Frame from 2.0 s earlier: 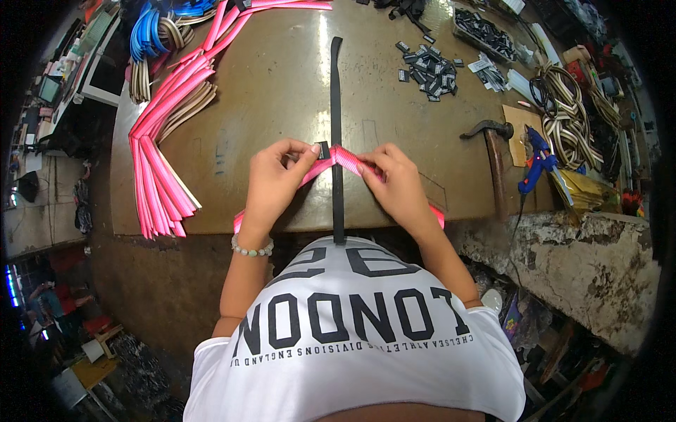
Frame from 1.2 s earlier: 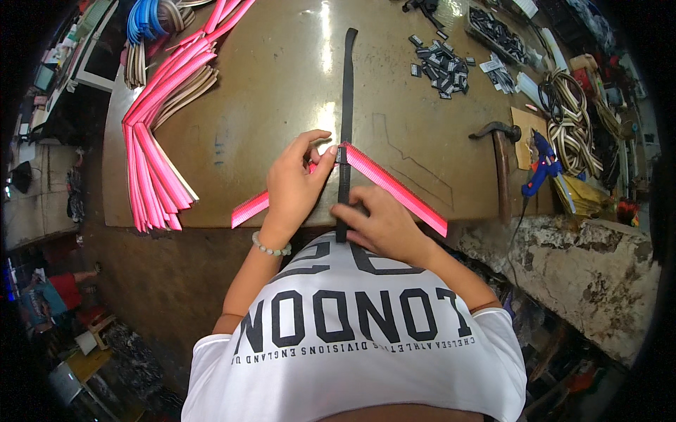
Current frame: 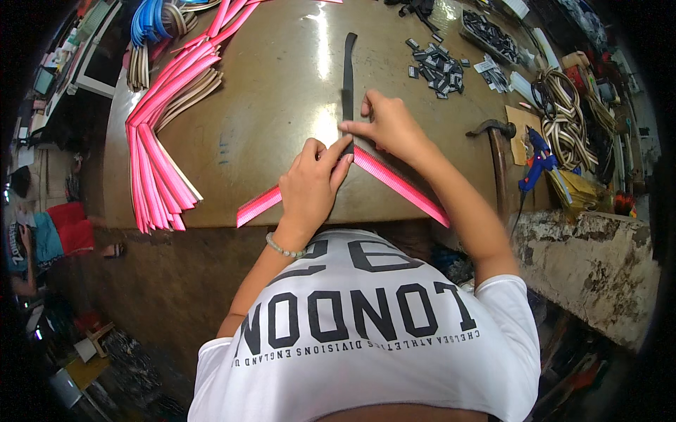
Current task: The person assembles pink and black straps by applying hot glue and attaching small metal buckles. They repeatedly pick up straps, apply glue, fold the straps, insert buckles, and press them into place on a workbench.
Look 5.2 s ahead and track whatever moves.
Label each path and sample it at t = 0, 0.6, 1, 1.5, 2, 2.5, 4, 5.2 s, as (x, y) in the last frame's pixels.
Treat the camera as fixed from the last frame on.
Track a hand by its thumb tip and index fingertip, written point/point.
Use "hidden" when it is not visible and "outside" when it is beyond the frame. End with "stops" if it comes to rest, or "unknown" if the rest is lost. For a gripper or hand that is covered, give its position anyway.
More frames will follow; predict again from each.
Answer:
pink V-shaped strap: (354, 153) (350, 151) (351, 151) (342, 151) (361, 118) (350, 116) (354, 144) (350, 142)
black webbing strip: (348, 139) (348, 135) (348, 135) (348, 135) (343, 112) (366, 105) (351, 150) (352, 162)
claw hammer with wooden handle: (497, 157) (497, 157) (473, 146) (376, 180) (483, 146) stops
blue hot glue gun: (542, 159) (542, 159) (542, 159) (542, 159) (542, 159) (542, 159) (542, 159) (404, 122)
left hand: (350, 159)/(343, 142) (316, 159)/(318, 146) (319, 167)/(317, 161) (327, 171)/(320, 158) (341, 146)/(335, 155) (364, 156)/(355, 171) (346, 146)/(351, 137) (340, 159)/(339, 152)
right hand: (355, 123)/(360, 120) (443, 137)/(459, 119) (450, 140)/(446, 150) (367, 179)/(369, 163) (415, 137)/(409, 125) (355, 129)/(353, 134) (366, 183)/(348, 167) (395, 139)/(413, 117)

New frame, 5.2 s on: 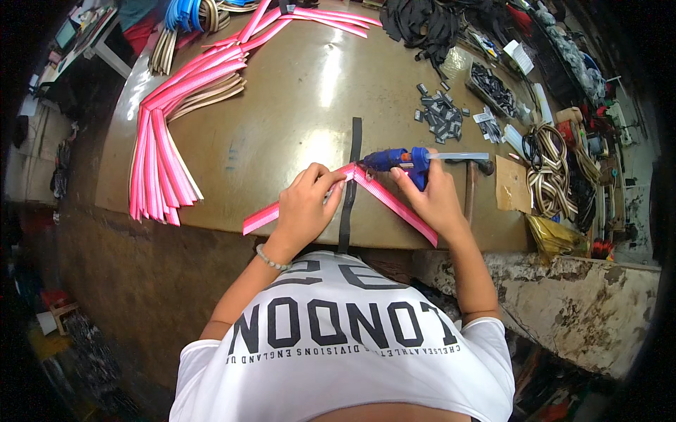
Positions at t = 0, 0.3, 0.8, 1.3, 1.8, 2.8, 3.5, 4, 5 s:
blue hot glue gun: (407, 160) (401, 178) (518, 193) (516, 201) stops
grey printed label: hidden hidden hidden (357, 195) (364, 197) (358, 189) (356, 174) (353, 175) (360, 178)
left hand: (341, 185)/(341, 178) (341, 184)/(341, 179) (333, 183)/(337, 159) (365, 208)/(367, 170) (359, 197)/(363, 182) (352, 193)/(350, 190) (350, 173)/(338, 169) (345, 174)/(336, 156) (351, 178)/(338, 173)
right hand: (395, 174)/(412, 157) (389, 192)/(408, 172) (512, 190)/(511, 207) (368, 187)/(368, 181) (375, 193)/(362, 175) (364, 197)/(360, 191) (360, 176)/(368, 185) (357, 174)/(367, 182) (359, 146)/(354, 136)

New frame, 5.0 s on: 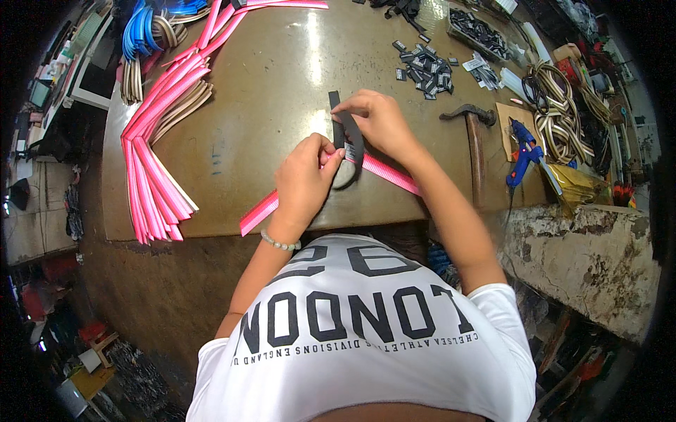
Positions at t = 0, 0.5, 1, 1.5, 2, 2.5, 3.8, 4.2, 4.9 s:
pink V-shaped strap: (345, 155) (343, 164) (341, 164) (344, 163) (344, 163) (342, 125) outside stops
black webbing strip: (349, 174) (345, 127) (343, 139) (344, 137) (344, 137) (355, 112) outside hidden hidden
claw hammer with wooden handle: (475, 145) (471, 137) (386, 174) (430, 165) (477, 154) (472, 154) (469, 154) (468, 148) (468, 148)
grey printed label: (350, 154) (353, 167) (353, 167) (353, 167) (353, 167) (351, 140) hidden hidden hidden
black webbing strip: hidden hidden hidden hidden hidden hidden (346, 2) (346, 87) (329, 120)
left hand: (340, 155)/(326, 152) (341, 170)/(345, 149) (295, 153)/(286, 127) (338, 163)/(315, 136) (319, 176)/(312, 159) (306, 122)/(306, 115) (323, 15)/(325, 19) (311, 167)/(307, 167) (333, 205)/(325, 181)
right hand: (343, 120)/(335, 111) (455, 121)/(475, 111) (370, 179)/(385, 173) (422, 166)/(429, 171) (471, 159)/(481, 158) (469, 159)/(480, 156) (464, 160)/(479, 156) (329, 141)/(317, 147) (320, 46)/(330, 32)

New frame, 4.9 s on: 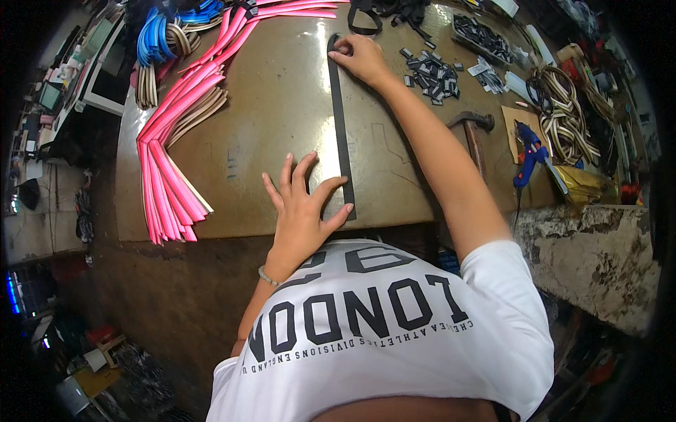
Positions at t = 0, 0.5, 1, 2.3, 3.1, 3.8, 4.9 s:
blue hot glue gun: (531, 152) (534, 152) (396, 135) (535, 147) (535, 147) (535, 147) (385, 128)
pink V-shaped strap: hidden hidden hidden (146, 146) (346, 143) stops
left hand: (345, 208)/(337, 184) (346, 215)/(345, 180) (346, 216)/(347, 181) (150, 146)/(139, 149) (331, 143)/(323, 142) (335, 154)/(344, 144) (333, 150)/(335, 145)
right hand: (330, 55)/(339, 41) (523, 164)/(538, 176) (391, 154)/(405, 130) (490, 193)/(485, 188) (353, 144)/(356, 135) (375, 151)/(378, 133) (382, 143)/(402, 119)

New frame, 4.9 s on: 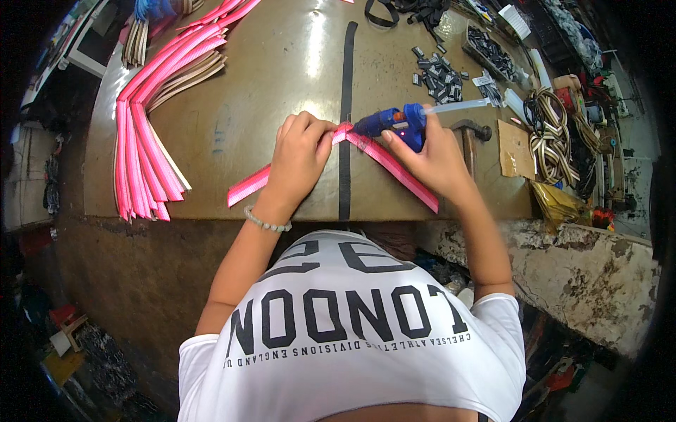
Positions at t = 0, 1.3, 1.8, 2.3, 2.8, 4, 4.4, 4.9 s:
blue hot glue gun: (398, 122) (529, 179) stops
black webbing strip: (345, 116) (345, 116) (345, 116) (345, 116) (362, 133) (350, 128) stops
pink V-shaped strap: (345, 131) (345, 136) (350, 149) (349, 148) (347, 149) (351, 150) (349, 149) (355, 150)
small black folded tag: hidden (403, 101) (357, 157) (351, 154) (353, 151) (357, 150) stops
left hand: (330, 136)/(333, 131) (329, 141)/(333, 136) (331, 179)/(335, 164) (346, 183)/(346, 152) (346, 222)/(358, 199) (348, 157)/(346, 141) (347, 152)/(346, 138) (340, 154)/(346, 139)
right hand: (387, 136)/(407, 115) (405, 111)/(404, 110) (360, 157)/(363, 152) (356, 149)/(360, 143) (355, 150)/(359, 144) (356, 113)/(368, 111) (381, 168)/(358, 153) (447, 151)/(469, 137)

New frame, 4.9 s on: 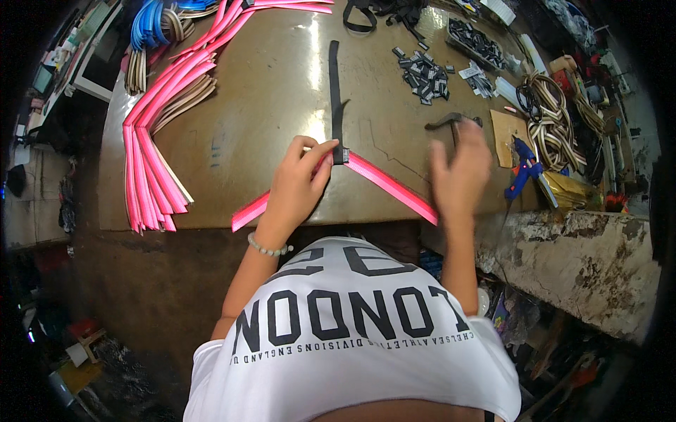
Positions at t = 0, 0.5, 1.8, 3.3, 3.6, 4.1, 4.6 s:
claw hammer with wooden handle: (459, 148) (382, 163) (463, 151) stops
blue hot glue gun: (527, 167) (527, 167) (527, 167) (476, 128) (391, 129) (392, 178) (526, 170)
black webbing strip: (337, 135) (338, 137) (341, 115) (341, 169) stops
left hand: (328, 160)/(332, 145) (305, 166)/(309, 155) (325, 157)/(324, 144) (328, 167)/(328, 158) stops
right hand: (437, 147)/(459, 130) (371, 181)/(382, 183) (338, 141)/(332, 131) (471, 137)/(473, 136) (379, 140)/(399, 133) (386, 184)/(400, 169) (511, 169)/(514, 185)

